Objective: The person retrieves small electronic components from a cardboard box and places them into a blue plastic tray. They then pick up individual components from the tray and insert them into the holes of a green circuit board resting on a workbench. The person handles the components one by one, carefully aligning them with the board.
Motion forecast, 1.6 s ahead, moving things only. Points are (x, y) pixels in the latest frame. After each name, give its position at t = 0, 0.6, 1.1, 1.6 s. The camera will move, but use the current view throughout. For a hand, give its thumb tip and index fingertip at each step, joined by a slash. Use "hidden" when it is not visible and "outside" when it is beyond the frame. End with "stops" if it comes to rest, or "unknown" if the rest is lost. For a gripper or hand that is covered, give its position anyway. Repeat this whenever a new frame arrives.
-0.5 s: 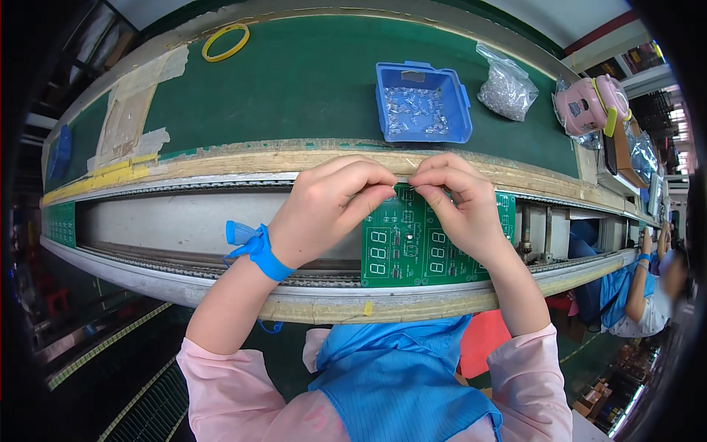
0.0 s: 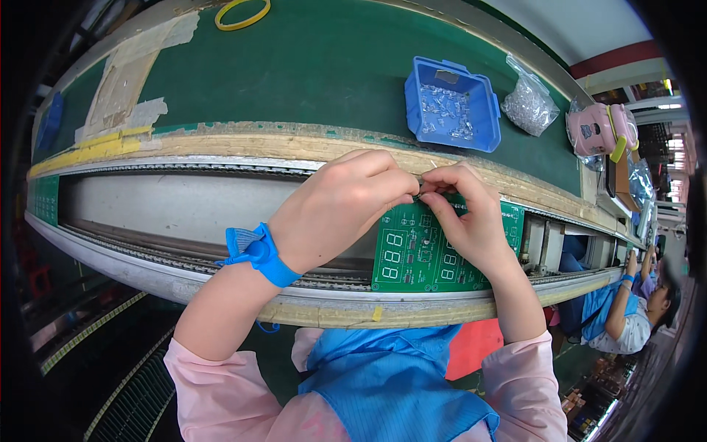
small clear LED component: (420, 182) (418, 182) (402, 181) (395, 185)
left hand: (400, 202)/(407, 188) (384, 192)/(410, 179) (384, 183)/(402, 172) (380, 189)/(393, 176)
right hand: (427, 198)/(426, 177) (428, 200)/(427, 185) (419, 211)/(416, 184) (402, 268)/(401, 257)

